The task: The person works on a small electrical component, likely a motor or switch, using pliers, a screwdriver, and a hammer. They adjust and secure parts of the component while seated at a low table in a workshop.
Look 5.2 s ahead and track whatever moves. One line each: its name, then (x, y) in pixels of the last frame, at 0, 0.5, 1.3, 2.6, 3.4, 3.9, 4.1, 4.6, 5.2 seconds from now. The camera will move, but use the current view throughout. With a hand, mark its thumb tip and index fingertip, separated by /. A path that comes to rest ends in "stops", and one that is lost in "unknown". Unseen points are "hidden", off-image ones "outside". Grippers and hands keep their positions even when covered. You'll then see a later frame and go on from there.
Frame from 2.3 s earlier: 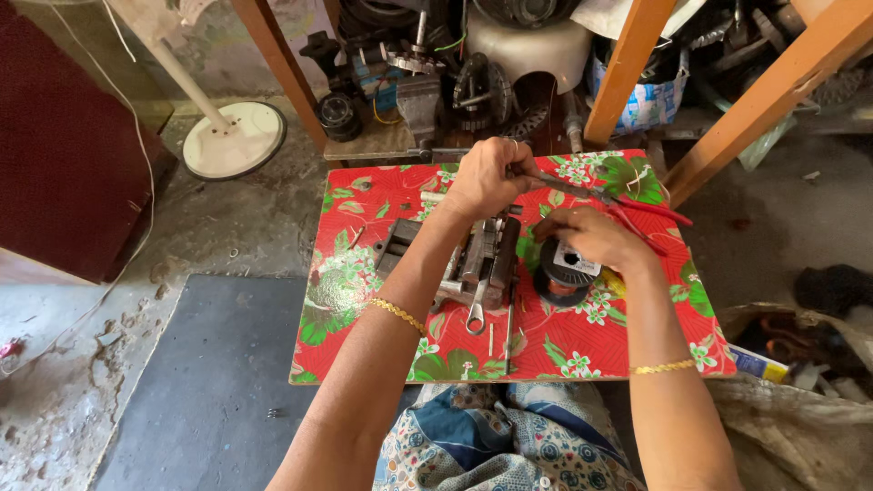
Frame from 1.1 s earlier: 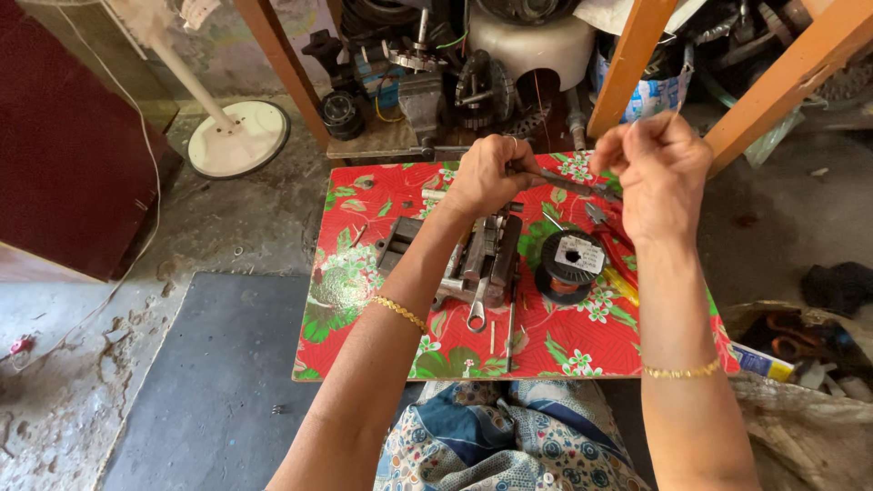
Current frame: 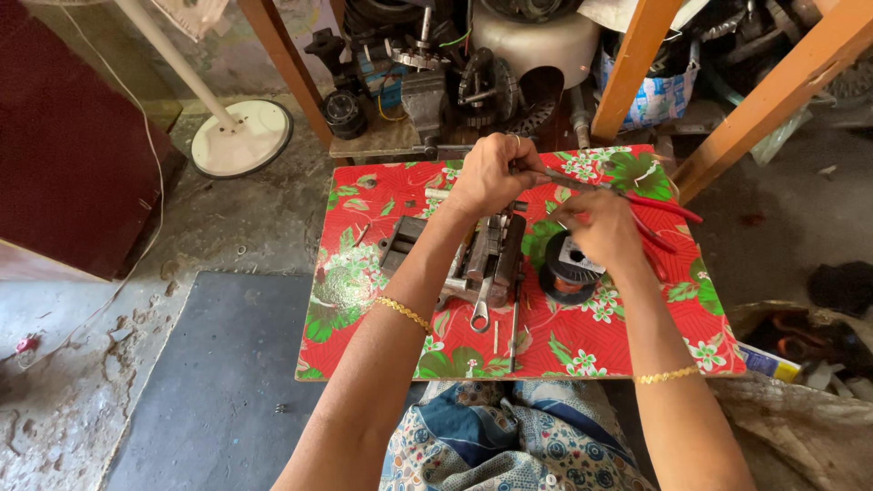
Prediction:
thin copper wire: (548, 198) (565, 169) (608, 174) (522, 174) (509, 188) (502, 196) (501, 200) (502, 204) (502, 212)
left hand: (542, 181)/(536, 173) (542, 180)/(533, 171) (544, 180)/(533, 174) (525, 158)/(518, 158) (494, 166)/(489, 165) (471, 184)/(465, 182) (467, 184)/(462, 185) (470, 187)/(466, 188) (479, 203)/(474, 204)
right hand: (557, 219)/(555, 214) (622, 159)/(619, 179) (683, 197)/(686, 184) (519, 199)/(522, 201) (514, 203)/(518, 212) (521, 206)/(522, 208) (536, 210)/(535, 206) stops

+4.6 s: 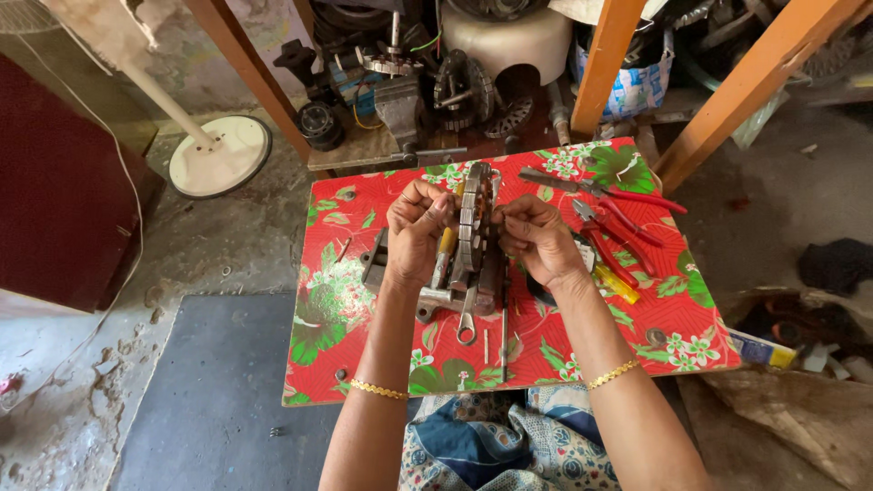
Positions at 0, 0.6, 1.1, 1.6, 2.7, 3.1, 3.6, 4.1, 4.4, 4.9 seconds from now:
thin copper wire: (477, 213) (478, 221) (478, 224) (483, 224) (525, 204) (534, 181) (519, 167) (499, 190) (489, 195) (470, 219)
left hand: (443, 198)/(439, 200) (454, 214)/(449, 215) (456, 226)/(450, 221) (455, 230)/(451, 224) (494, 207)/(470, 174) (497, 216)/(467, 188) (493, 199)/(482, 198) (483, 177)/(479, 175) (467, 183)/(467, 182) (448, 208)/(446, 214)
right hand: (514, 223)/(513, 214) (514, 223)/(515, 213) (523, 225)/(524, 220) (519, 222)/(522, 220) (563, 179)/(556, 194) (575, 149)/(568, 167) (552, 124)/(553, 147) (511, 200)/(518, 212) (500, 204)/(509, 215) (488, 223)/(501, 229)

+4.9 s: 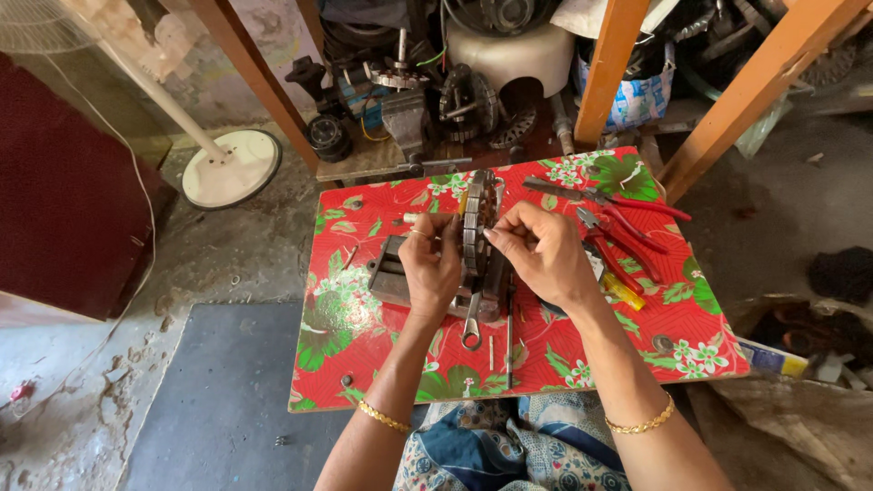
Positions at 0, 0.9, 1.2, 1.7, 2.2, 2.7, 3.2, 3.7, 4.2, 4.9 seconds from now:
thin copper wire: (475, 229) (469, 228) (469, 239) (500, 230) (520, 239) (547, 210) (502, 194) (493, 187) (491, 191) (482, 203)
left hand: (454, 219)/(452, 225) (454, 218)/(454, 227) (460, 228)/(460, 237) (457, 232)/(458, 227) (492, 212)/(470, 168) (513, 224)/(502, 191) (504, 174)/(495, 167) (494, 174)/(488, 171) (494, 174)/(489, 171) (455, 190)/(451, 194)
right hand: (492, 233)/(505, 238) (479, 225)/(495, 230) (483, 245)/(498, 248) (519, 234)/(535, 241) (543, 246)/(554, 247) (586, 204)/(591, 210) (505, 215)/(514, 218) (495, 204)/(499, 209) (492, 212)/(495, 217) (493, 212)/(500, 220)

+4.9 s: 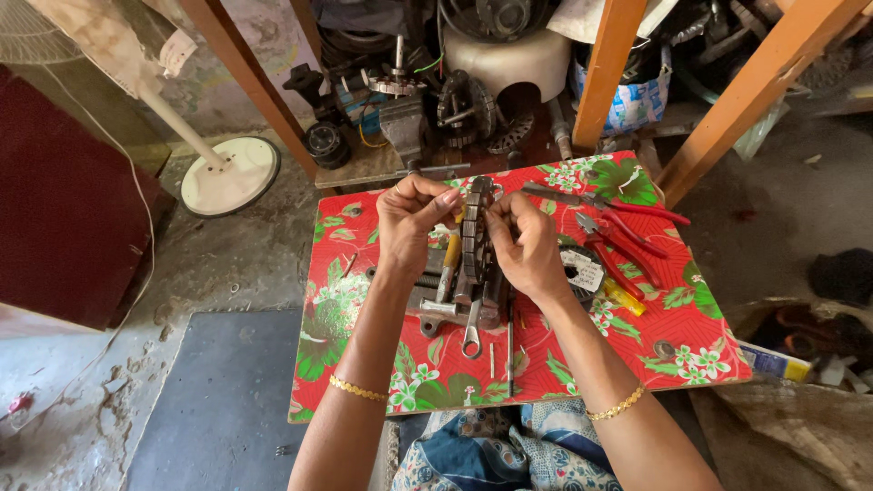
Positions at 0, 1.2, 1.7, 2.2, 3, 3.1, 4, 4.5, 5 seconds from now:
thin copper wire: (479, 206) (533, 225) (534, 208) (557, 211) (583, 203) (621, 196) (553, 217) (515, 212) (558, 208)
left hand: (452, 193)/(448, 198) (497, 238)/(506, 201) (510, 230)/(513, 221) (507, 219)/(510, 216) (510, 225)/(510, 221) (510, 225)/(510, 222) (507, 220)/(511, 219) (511, 229)/(506, 224) (512, 225)/(513, 222)
right hand: (491, 215)/(497, 223) (551, 216)/(559, 227) (557, 201)/(568, 216) (596, 208)/(599, 206) (665, 198)/(663, 186) (708, 181)/(705, 172) (589, 216)/(586, 213) (511, 207)/(505, 198) (604, 202)/(604, 206)

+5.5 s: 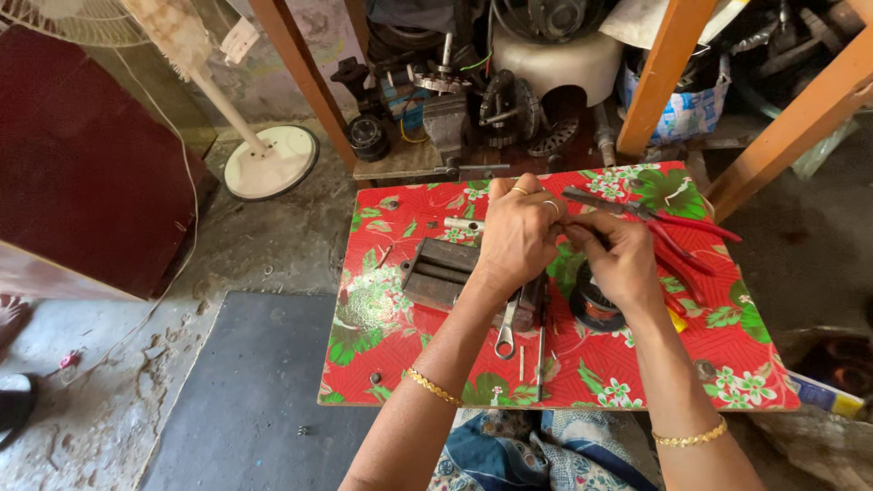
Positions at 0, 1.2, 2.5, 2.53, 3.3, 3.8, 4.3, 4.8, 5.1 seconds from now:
thin copper wire: (566, 225) (612, 239) (614, 232) (615, 233) (598, 229) (609, 231) (596, 233) (610, 229) (604, 228)
left hand: (561, 231)/(560, 223) (589, 237)/(588, 245) (591, 236)/(591, 237) (590, 236)/(590, 237) (595, 256)/(596, 250) (584, 234)/(586, 235) (572, 263)/(571, 261) (582, 253)/(583, 241) (586, 246)/(585, 250)
right hand: (575, 232)/(569, 220) (576, 237)/(580, 242) (581, 239)/(583, 232) (581, 237)/(581, 229) (578, 240)/(582, 237) (583, 229)/(586, 238) (597, 220)/(595, 236) (583, 234)/(595, 252) (581, 235)/(589, 239)

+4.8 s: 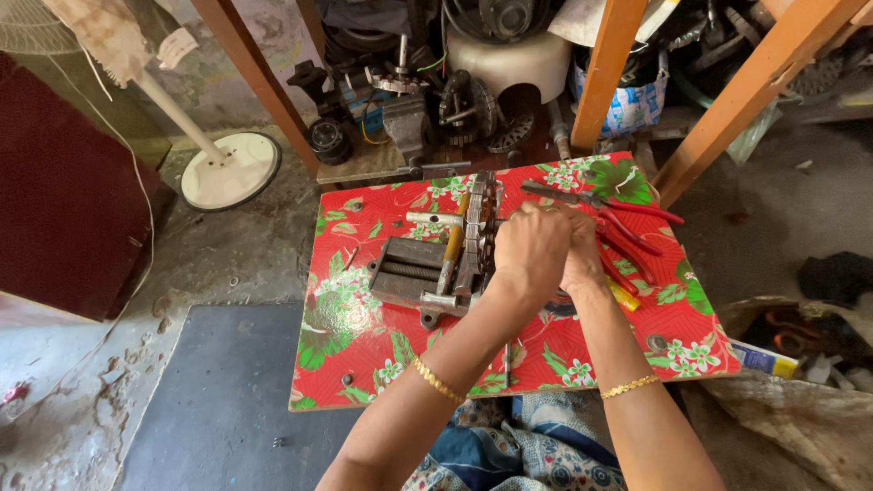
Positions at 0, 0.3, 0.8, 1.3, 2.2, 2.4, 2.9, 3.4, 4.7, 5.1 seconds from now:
thin copper wire: (562, 217) (557, 217) (546, 233) (561, 224) (479, 244) (509, 236) (533, 230) (517, 218) (481, 197) (484, 195)
left hand: (538, 242)/(538, 230) (542, 235)/(541, 239) (536, 276)/(536, 270) (588, 286)/(595, 270) (456, 259)/(455, 256) (477, 270)/(475, 257) (519, 246)/(526, 229) (522, 218)/(525, 212) (461, 176)/(457, 180) (462, 169)/(457, 173)
right hand: (538, 224)/(550, 240) (537, 225)/(544, 228) (545, 215)/(543, 230) (571, 199)/(550, 212) (499, 241)/(504, 245) (531, 225)/(535, 239) (540, 238)/(540, 238) (506, 229)/(497, 216) (492, 216)/(493, 223) (493, 215)/(494, 223)

